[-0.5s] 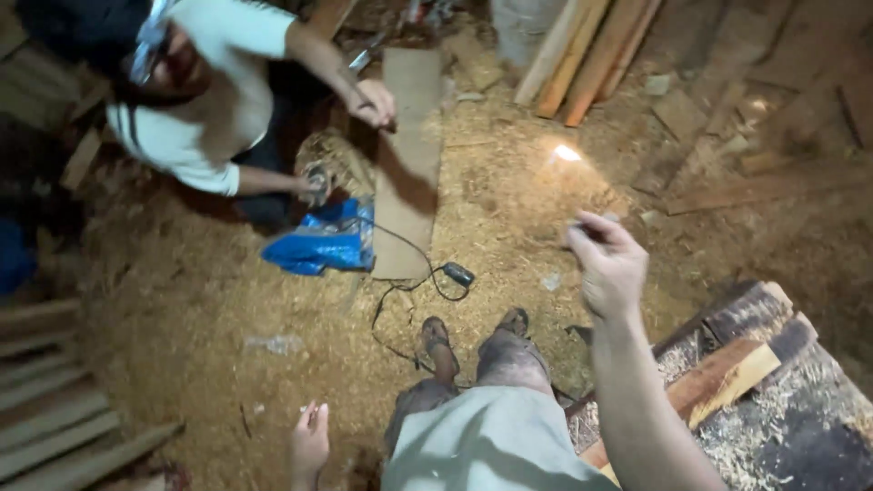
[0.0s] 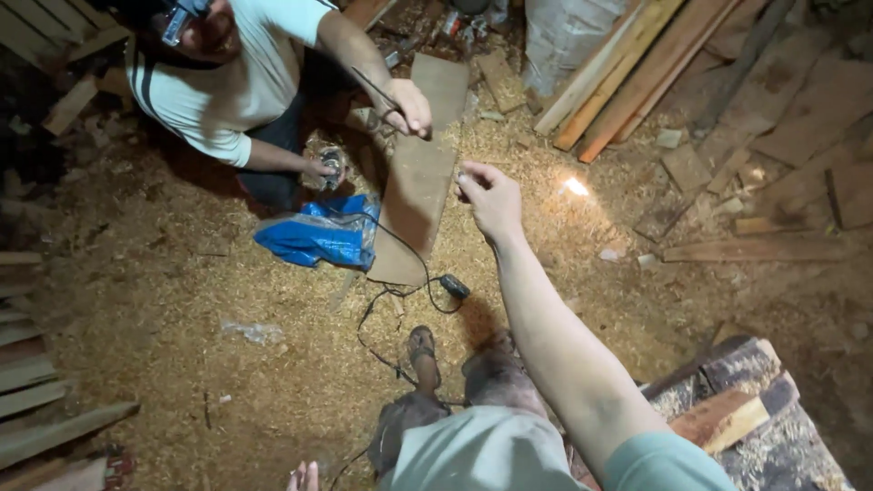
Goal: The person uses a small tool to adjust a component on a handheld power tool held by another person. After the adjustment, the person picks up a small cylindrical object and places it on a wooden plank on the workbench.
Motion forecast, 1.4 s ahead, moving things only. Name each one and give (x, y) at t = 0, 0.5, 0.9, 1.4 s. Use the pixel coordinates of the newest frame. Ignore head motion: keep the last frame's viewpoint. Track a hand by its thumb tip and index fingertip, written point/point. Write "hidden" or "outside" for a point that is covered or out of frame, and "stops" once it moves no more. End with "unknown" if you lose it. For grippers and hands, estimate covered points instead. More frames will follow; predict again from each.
small metal part: (458, 170) (425, 142) hidden hidden
small cylindrical metal piece: (309, 420) (311, 425) (312, 429) (351, 385)
right hand: (462, 178)/(465, 163) (429, 145)/(441, 143) (439, 153)/(454, 150) (605, 328)/(604, 331)

